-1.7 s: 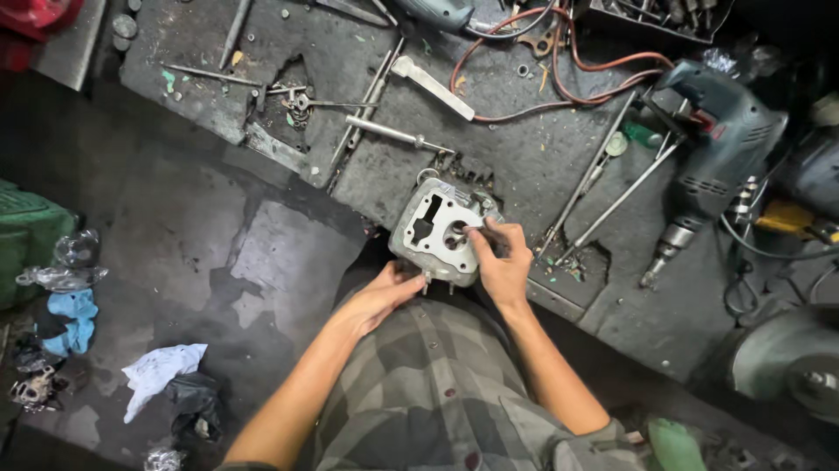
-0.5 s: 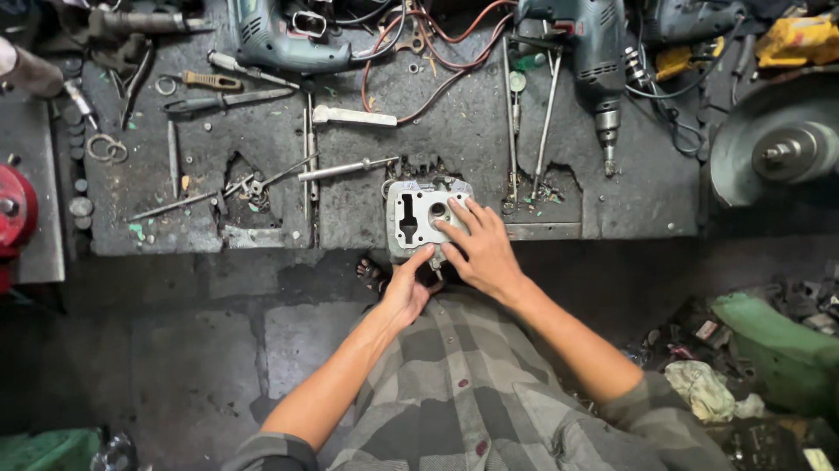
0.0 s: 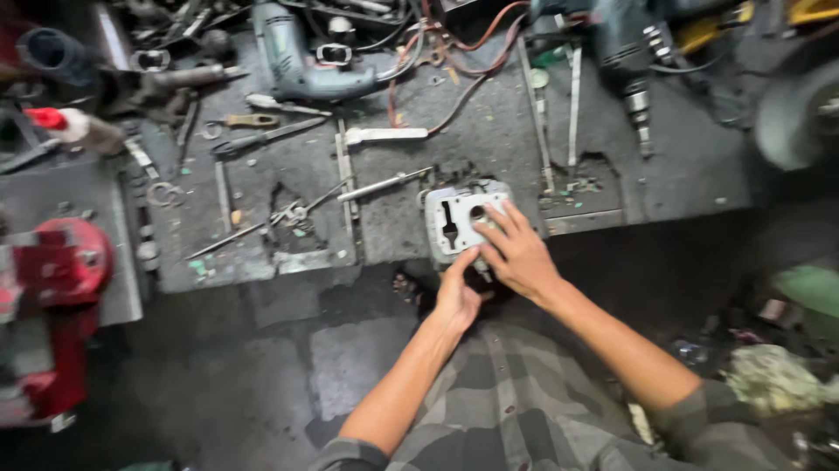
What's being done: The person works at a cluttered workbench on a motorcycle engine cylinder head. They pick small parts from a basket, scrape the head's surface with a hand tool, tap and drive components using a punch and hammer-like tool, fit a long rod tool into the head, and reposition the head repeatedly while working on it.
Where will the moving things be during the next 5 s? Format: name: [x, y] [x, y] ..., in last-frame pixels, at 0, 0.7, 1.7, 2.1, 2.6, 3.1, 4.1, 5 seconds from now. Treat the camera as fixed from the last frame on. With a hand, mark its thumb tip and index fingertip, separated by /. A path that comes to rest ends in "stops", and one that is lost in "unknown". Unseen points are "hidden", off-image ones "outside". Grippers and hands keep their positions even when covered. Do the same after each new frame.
T-handle valve seat cutter tool: [378, 187] [378, 187] [378, 187] [378, 187] [378, 187] [375, 184] [433, 248] [459, 252]
left hand: [473, 254]/[474, 243] [466, 252]/[467, 245] [438, 261]/[428, 251] [427, 273]/[421, 259] [381, 258]/[377, 249] [356, 186]/[338, 191] [380, 270]/[399, 262] [409, 273]/[426, 272]
right hand: [485, 240]/[479, 222] [490, 242]/[481, 223] [501, 141]/[494, 134] [441, 73]/[443, 54] [443, 79]/[446, 65] [463, 172]/[459, 167] [499, 201]/[489, 195] [517, 193]/[508, 191]

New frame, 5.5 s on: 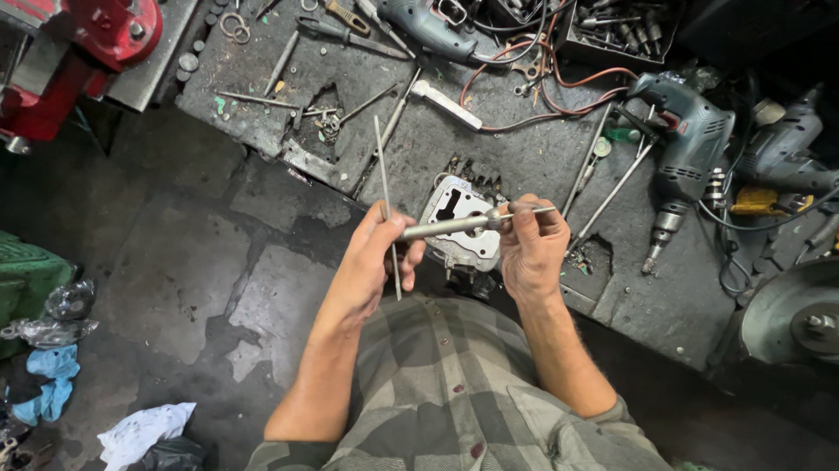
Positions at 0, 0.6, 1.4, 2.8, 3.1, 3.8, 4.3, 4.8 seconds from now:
T-handle valve seat cutter tool: [446, 226] [456, 289] [483, 283] [285, 328] [271, 308] [184, 246] [198, 158] [162, 151]
left hand: [398, 224]/[407, 232] [469, 304]/[467, 285] [502, 297]/[487, 290] [282, 337]/[282, 327] [265, 325]/[263, 315] [196, 257]/[195, 250] [179, 175]/[179, 164] [157, 165]/[167, 151]
right hand: [523, 214]/[515, 209] [530, 223]/[504, 212] [539, 221]/[519, 211] [301, 331]/[323, 310] [283, 325]/[287, 298] [220, 58]/[229, 49] outside outside

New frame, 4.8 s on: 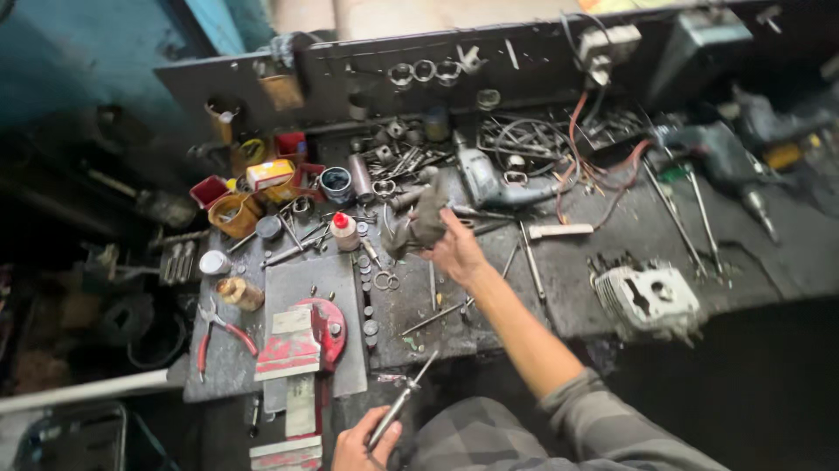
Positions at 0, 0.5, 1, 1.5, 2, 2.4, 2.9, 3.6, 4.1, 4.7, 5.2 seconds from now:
T-handle valve seat cutter tool: [392, 413] [405, 470] outside outside outside [458, 466] outside outside outside outside outside
dirty grey-brown rag: [419, 220] [437, 459] outside outside outside hidden hidden hidden hidden hidden outside
left hand: [400, 428]/[393, 411] outside/[405, 457] outside outside outside [432, 447]/[434, 446] outside outside outside outside outside
right hand: [447, 213]/[429, 205] outside/[413, 442] outside outside outside [466, 467]/[469, 467] outside outside outside outside outside

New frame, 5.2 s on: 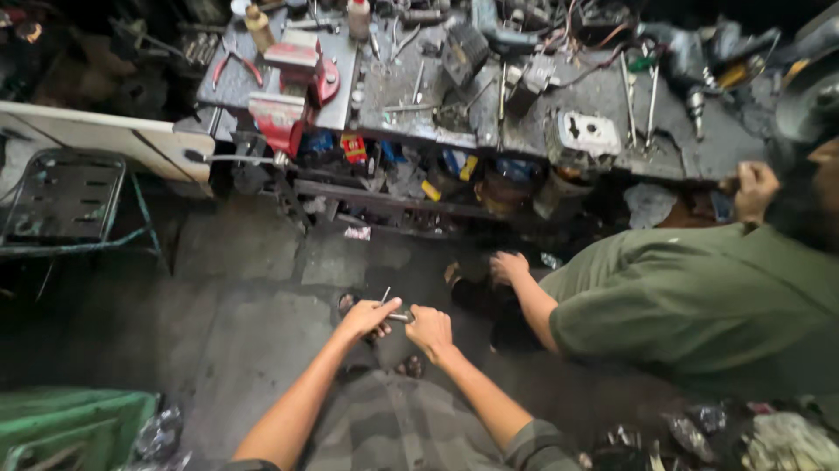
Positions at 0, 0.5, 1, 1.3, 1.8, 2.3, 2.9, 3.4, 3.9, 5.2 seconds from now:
T-handle valve seat cutter tool: [399, 317] [314, 338] [323, 319] [327, 321] [306, 296] [337, 288] [425, 266] [442, 219] [391, 139] [382, 162]
dirty grey-brown rag: [417, 343] [394, 346] [402, 210] [409, 78] stops
left hand: [404, 304]/[399, 326] [328, 317]/[317, 326] [313, 328]/[316, 333] [309, 322]/[311, 334] [303, 283]/[298, 296] [339, 265]/[324, 271] [423, 247]/[407, 253] [437, 210]/[434, 230] [405, 151]/[395, 155] [384, 162]/[374, 163]
right hand: [411, 320]/[412, 317] [395, 320]/[396, 322] [417, 214]/[411, 199] [378, 206]/[370, 208] [326, 314]/[336, 294] [349, 309]/[363, 302] [445, 277]/[437, 286] [553, 276]/[541, 279] [540, 191]/[533, 203] [531, 6]/[534, 0]

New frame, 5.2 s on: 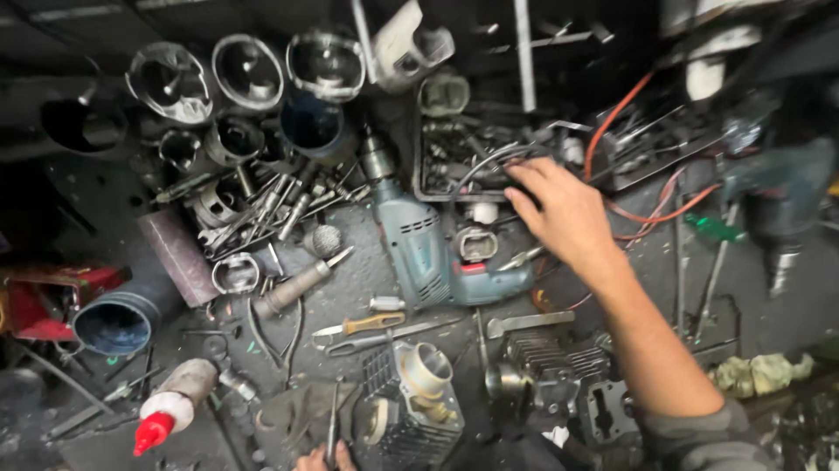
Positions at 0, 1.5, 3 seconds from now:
T-handle valve seat cutter tool: [333, 429] [332, 423] outside
left hand: [338, 436]/[325, 442] [339, 422]/[329, 428] outside
right hand: [508, 191]/[511, 170] [541, 217]/[530, 199] outside

